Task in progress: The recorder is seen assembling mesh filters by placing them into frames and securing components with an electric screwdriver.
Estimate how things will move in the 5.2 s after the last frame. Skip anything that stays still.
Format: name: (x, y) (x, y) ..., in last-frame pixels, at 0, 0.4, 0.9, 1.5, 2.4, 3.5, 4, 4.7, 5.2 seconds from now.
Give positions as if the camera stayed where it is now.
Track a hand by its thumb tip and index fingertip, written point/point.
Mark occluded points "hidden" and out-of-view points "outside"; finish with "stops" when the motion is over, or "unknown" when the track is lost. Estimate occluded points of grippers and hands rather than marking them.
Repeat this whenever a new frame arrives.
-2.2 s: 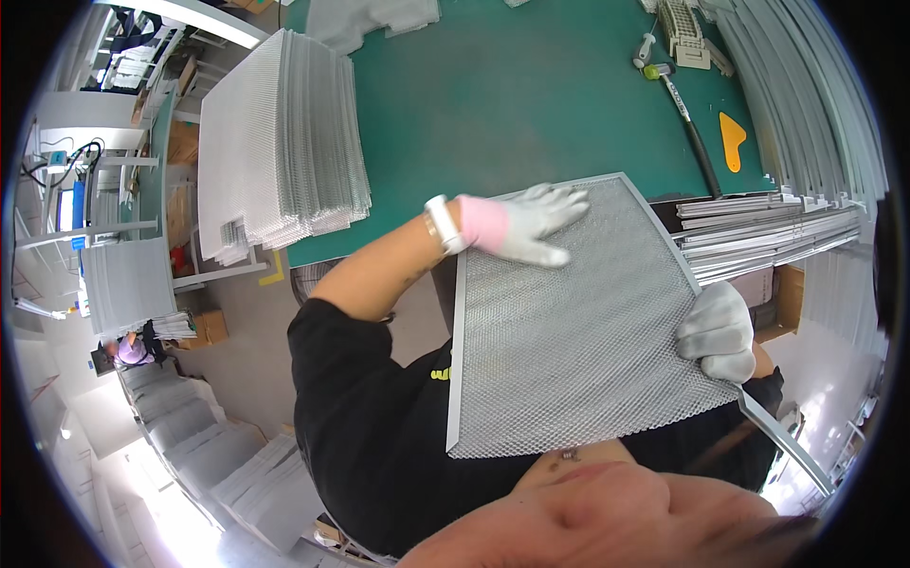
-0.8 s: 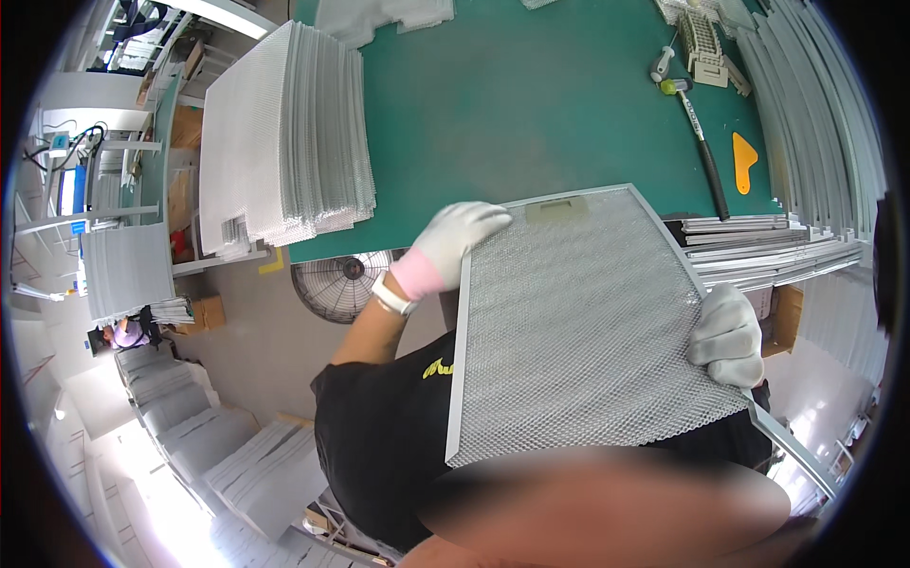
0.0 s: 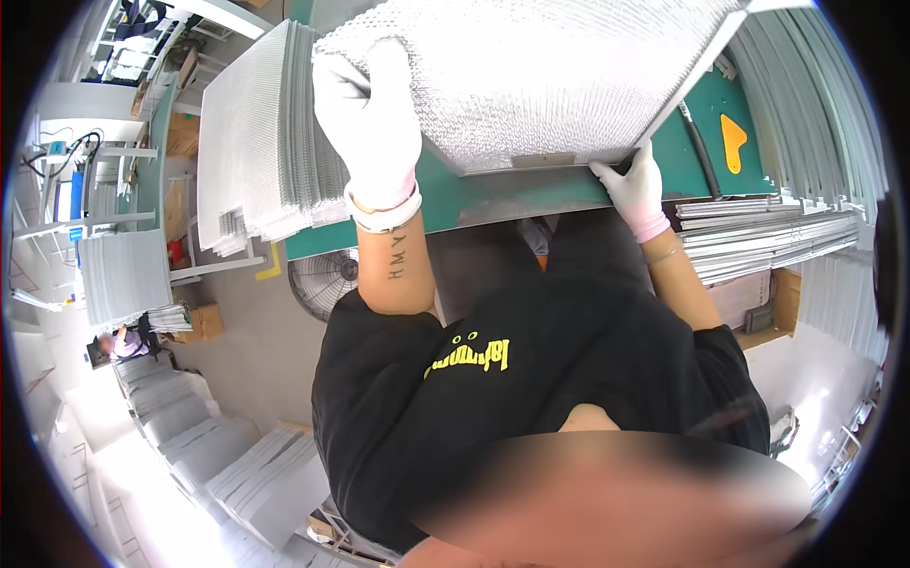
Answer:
framed metal mesh filter: (533, 78) (539, 83) (542, 81) (535, 98) (515, 96) (521, 89) (457, 76) (482, 72) (484, 70)
mallet with black handle: (695, 139) (695, 139) (695, 139) (695, 139) (695, 139) (695, 139) (704, 118) (814, 90) (675, 125)
left hand: (393, 47)/(370, 86) (378, 59)/(362, 89) (397, 78)/(379, 103) (403, 58)/(392, 37) (405, 38)/(311, 32) (365, 52)/(344, 28) (647, 91)/(680, 78) (661, 60)/outside (678, 72)/(656, 60)
right hand: (593, 165)/(625, 131) (708, 44)/(700, 28) (691, 31)/outside (677, 48)/outside (598, 27)/outside (718, 16)/outside (707, 148)/(706, 123) (806, 148)/(807, 77) (682, 143)/(669, 103)

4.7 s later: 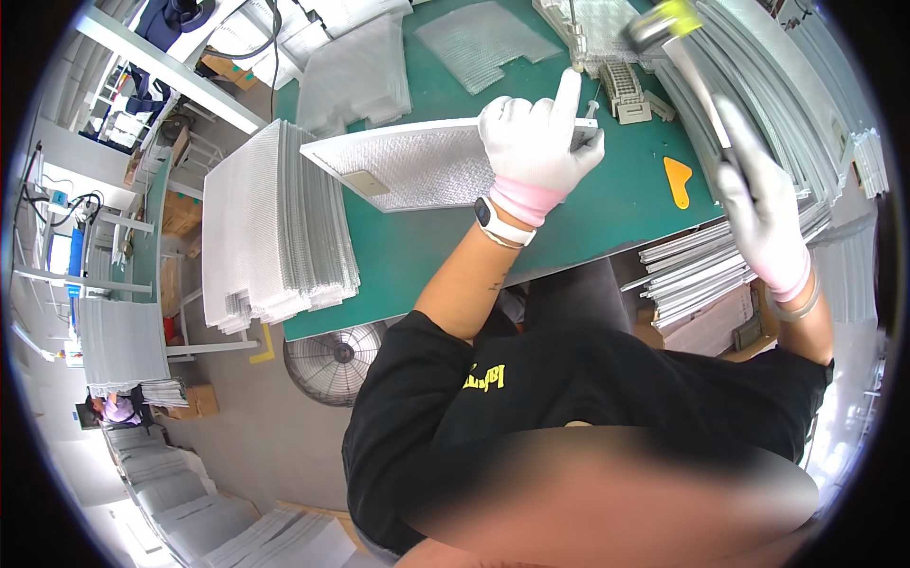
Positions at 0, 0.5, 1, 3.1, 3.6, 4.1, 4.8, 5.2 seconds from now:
framed metal mesh filter: (441, 168) (442, 167) (447, 146) (470, 237) (494, 266) (577, 275) (579, 276) (595, 280)
mallet with black handle: (711, 114) (619, 179) (609, 210) stops
electric screwdriver with screw feeder: hidden hidden (570, 14) (559, 36) (572, 45) (540, 105) (541, 115) (580, 119)
left hand: (590, 128)/(571, 70) (604, 136)/(582, 132) (594, 122)/(582, 120) (506, 345)/(493, 335) (440, 241)/(415, 226) (555, 251)/(538, 239) (544, 260)/(548, 242) (582, 260)/(586, 227)
right hand: (724, 166)/(713, 100) (631, 193)/(614, 160) unknown

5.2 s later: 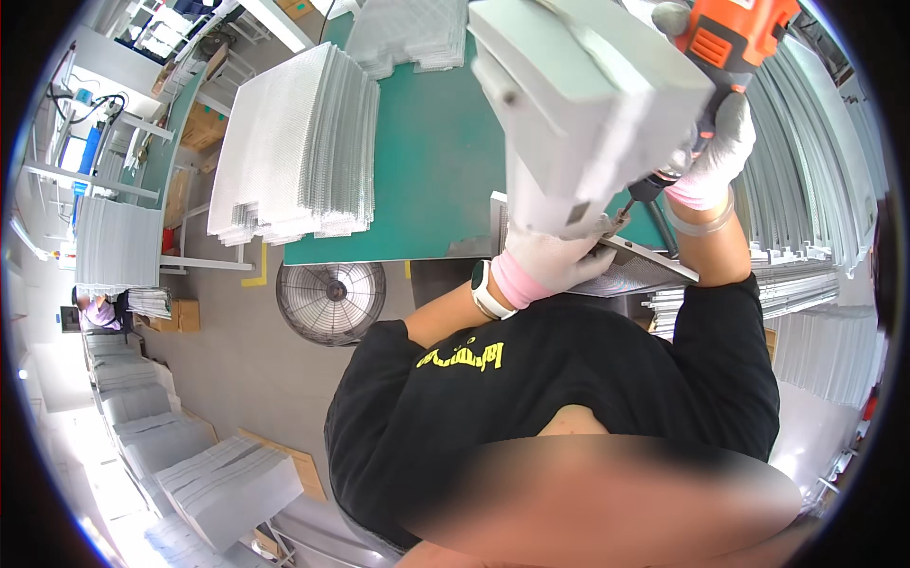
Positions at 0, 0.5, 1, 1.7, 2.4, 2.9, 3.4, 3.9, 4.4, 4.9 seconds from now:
electric screwdriver with screw feeder: (647, 99) (636, 97) (661, 72) (695, 37) stops
notched metal mesh sheet: hidden hidden hidden hidden hidden (270, 139) (260, 145) (486, 175) (498, 174) (498, 174)
left hand: (603, 247)/(615, 216) (607, 242)/(619, 210) (606, 214)/(603, 173) (641, 402)/(689, 412) (597, 280)/(638, 266) (299, 177)/(249, 182) (209, 178)/(195, 178) (555, 250)/(520, 243) (484, 197)/(461, 156) (482, 196)/(458, 157)
right hand: (737, 83)/(644, 80) (749, 89)/(670, 32) unknown

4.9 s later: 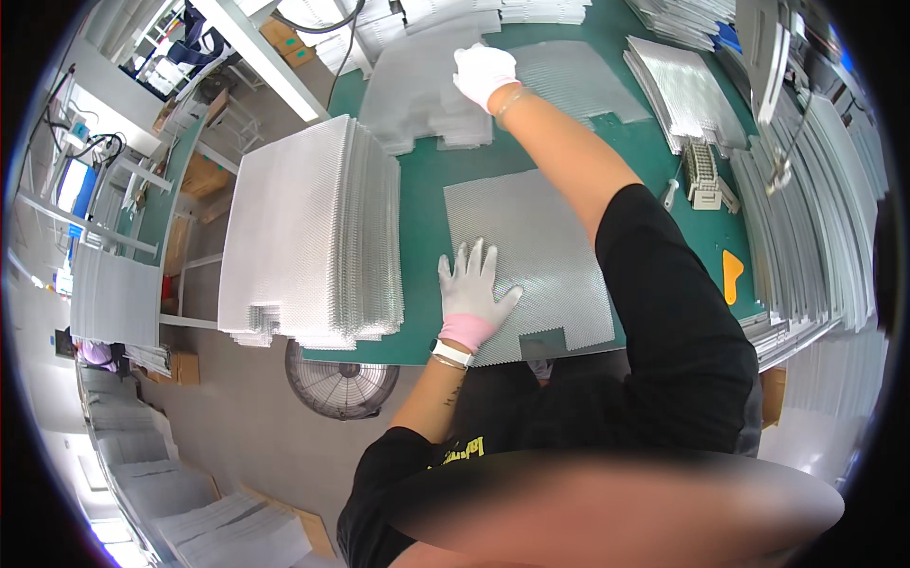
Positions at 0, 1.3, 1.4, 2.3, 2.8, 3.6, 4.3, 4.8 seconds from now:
notched metal mesh sheet: (427, 85) (521, 245) (521, 250) (529, 257) (529, 257) (529, 257) hidden hidden
notched corrugated mesh sheet: (576, 80) (576, 80) (576, 80) (576, 80) (572, 85) (606, 79) (532, 263) (525, 256)
left hand: (516, 289)/(488, 246) (492, 304)/(443, 270) (490, 304)/(443, 269) (484, 308)/(468, 269) (518, 208)/(506, 177) (558, 83)/(559, 70) (495, 313)/(465, 275) (495, 317)/(465, 282)
right hand: (458, 70)/(462, 60) (596, 287)/(597, 252) (594, 289)/(595, 255) (583, 200)/(588, 185) (589, 81)/(590, 67) (650, 130)/(631, 118) (594, 291)/(611, 234) (588, 298)/(595, 257)

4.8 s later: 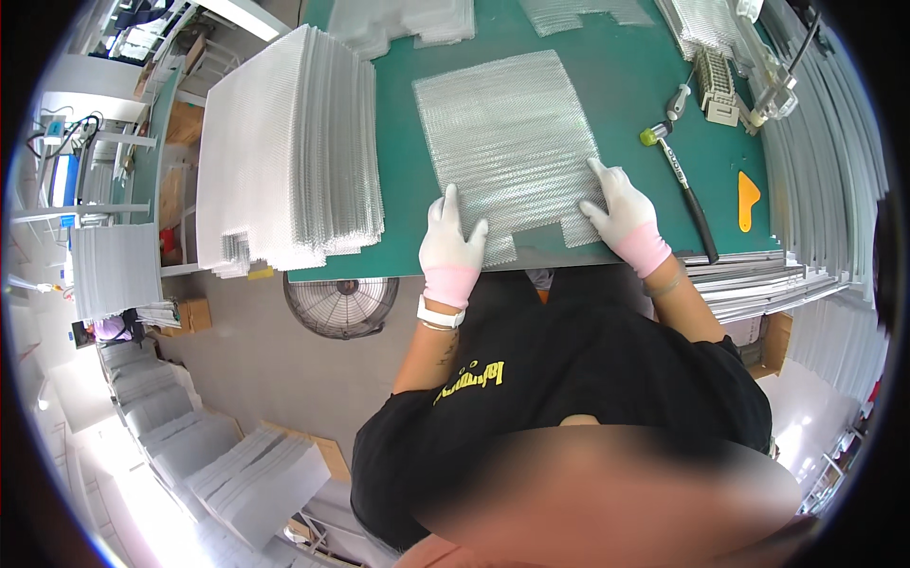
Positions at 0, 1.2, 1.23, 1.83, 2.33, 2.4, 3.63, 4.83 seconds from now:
notched corrugated mesh sheet: (509, 153) (516, 115) (516, 115) (516, 115) hidden hidden hidden hidden
notched metal mesh sheet: hidden hidden hidden (450, 68) (499, 123) (501, 129) (514, 151) (514, 151)
left hand: (484, 222)/(449, 186) (472, 223)/(452, 185) (471, 224)/(452, 185) (492, 181)/(466, 142) (483, 202)/(433, 160) (487, 204)/(441, 162) (489, 221)/(470, 166) (513, 258)/(523, 254)
right hand: (587, 203)/(595, 159) (681, 4)/outside (693, 5)/outside (536, 225)/(577, 155) (587, 184)/(602, 123) (586, 187)/(599, 131) (703, 105)/(730, 87) (566, 266)/(554, 258)

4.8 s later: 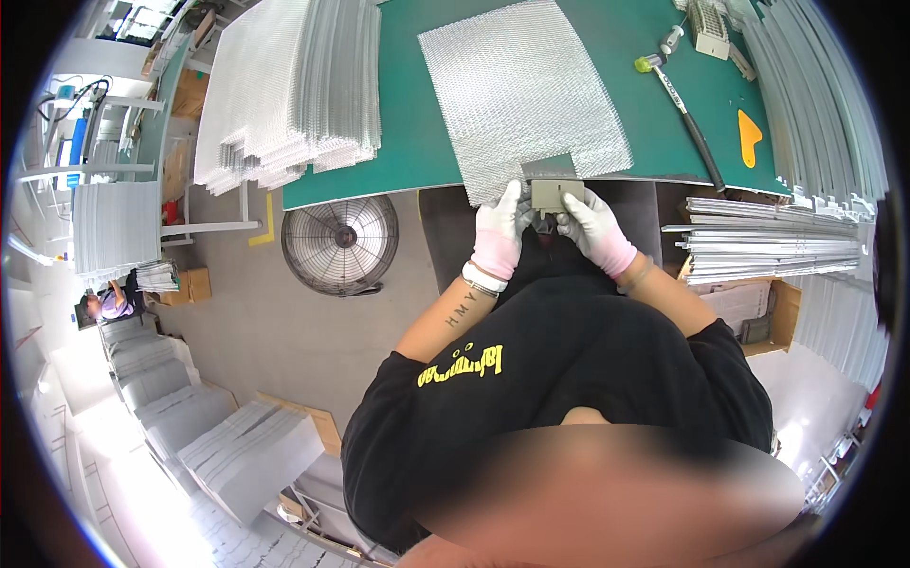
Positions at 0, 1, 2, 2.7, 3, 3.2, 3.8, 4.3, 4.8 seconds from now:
notched metal mesh sheet: (520, 99) (518, 110) (543, 133) (545, 135) (548, 134) (548, 134) (555, 89) (555, 79) (555, 79)
gray plastic latch: (556, 196) (542, 209) (608, 213) (601, 215) (601, 216) (601, 217) (573, 170) (567, 145) (567, 145)
aluminum frame strip: hidden hidden hidden hidden hidden hidden hidden (618, 221) (575, 252)
left hand: (512, 183)/(523, 183) (531, 203)/(541, 206) (593, 193)/(604, 152) (593, 195)/(602, 156) (594, 195)/(601, 156) (593, 196)/(600, 157) (565, 142)/(586, 117) (587, 247)/(602, 223) (348, 201)/(396, 204)
right hand: (567, 193)/(555, 189) (576, 183)/(571, 193) (617, 194)/(604, 194) (623, 189)/(607, 194) (616, 190)/(605, 190) (621, 189)/(605, 189) (589, 223)/(582, 206) (615, 232)/(610, 224) (797, 253)/(782, 229)

